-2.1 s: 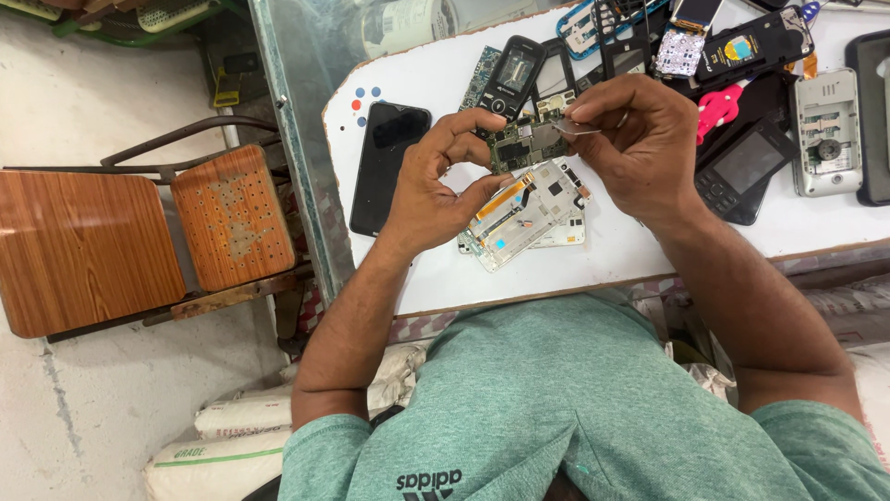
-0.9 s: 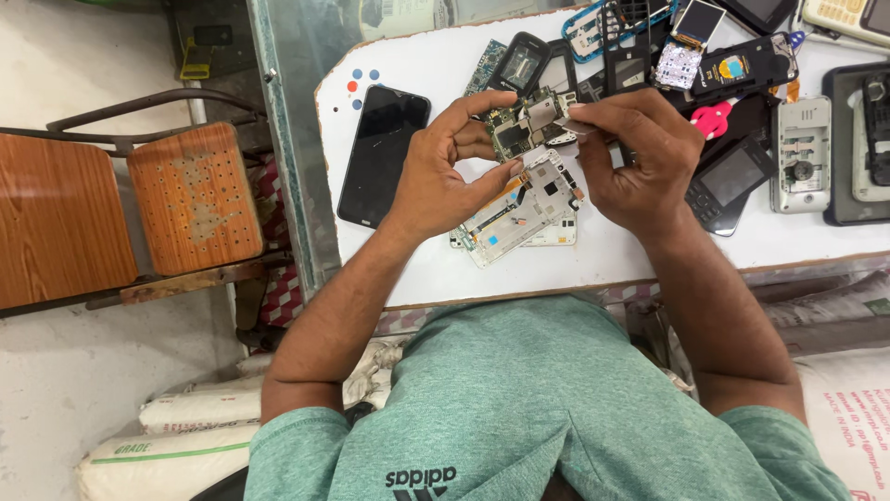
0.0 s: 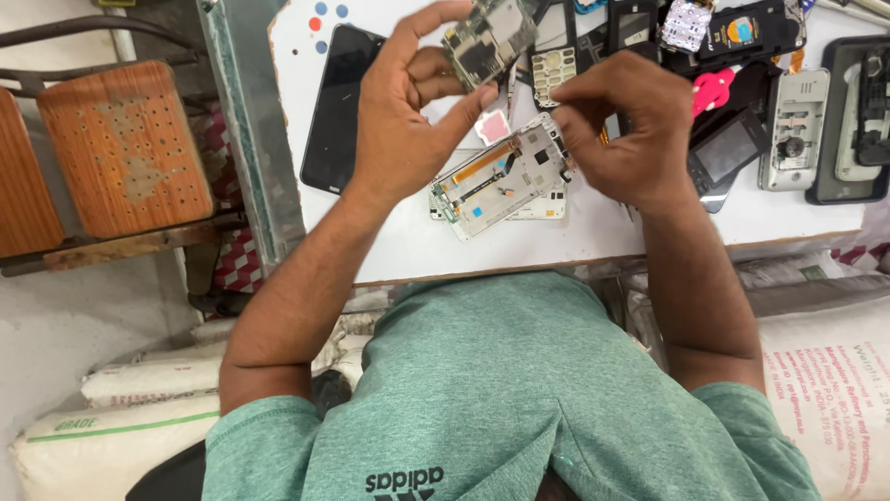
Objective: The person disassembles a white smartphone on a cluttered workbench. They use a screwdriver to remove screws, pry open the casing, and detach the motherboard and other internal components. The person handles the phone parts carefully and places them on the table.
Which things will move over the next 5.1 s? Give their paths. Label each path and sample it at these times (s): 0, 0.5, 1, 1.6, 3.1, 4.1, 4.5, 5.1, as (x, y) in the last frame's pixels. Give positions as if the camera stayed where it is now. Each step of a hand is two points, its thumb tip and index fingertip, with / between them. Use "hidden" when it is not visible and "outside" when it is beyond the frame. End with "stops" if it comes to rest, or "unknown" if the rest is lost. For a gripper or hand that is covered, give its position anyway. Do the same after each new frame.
green phone motherboard: (489, 39) (470, 36) (472, 35) (466, 30) (482, 64) (491, 74) (492, 80) (493, 82)
small metal shield plate: (492, 128) (484, 123) (486, 129) (490, 123) (585, 64) (531, 102) (525, 95) (524, 93)
left hand: (495, 97)/(464, 18) (474, 74)/(431, 3) (476, 82)/(436, 6) (471, 85)/(433, 19) (487, 109)/(459, 35) (481, 117)/(469, 47) (488, 121)/(478, 54) (490, 120)/(480, 57)
right hand: (553, 111)/(555, 96) (486, 140)/(501, 119) (485, 146)/(509, 111) (505, 136)/(508, 107) (619, 78)/(601, 21) (538, 128)/(549, 69) (531, 120)/(540, 67) (531, 112)/(545, 62)

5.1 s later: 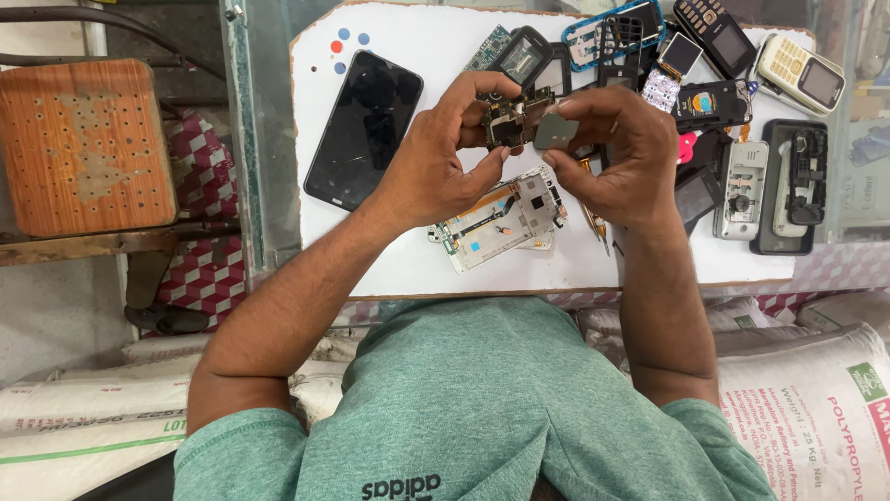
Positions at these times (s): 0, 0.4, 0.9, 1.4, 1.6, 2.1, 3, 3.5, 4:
green phone motherboard: (519, 118) (535, 123) (536, 126) (535, 125) (534, 127) (534, 126) (531, 123) (530, 133) (528, 108)
small metal shield plate: (555, 132) (524, 153) (524, 146) (521, 144) (520, 142) (523, 143) (517, 143) (515, 148) (517, 125)
left hand: (509, 151)/(512, 96) (503, 168)/(525, 101) (514, 156)/(528, 104) (509, 146)/(525, 101) (510, 146)/(525, 101) (516, 148)/(528, 107) (514, 143)/(527, 93) (509, 144)/(527, 122) (504, 125)/(517, 105)
right hand: (547, 149)/(566, 109) (527, 173)/(535, 137) (522, 163)/(527, 129) (518, 158)/(528, 118) (529, 150)/(546, 110) (538, 137)/(545, 112) (533, 132)/(543, 110) (533, 136)/(546, 119) (527, 140)/(529, 137)

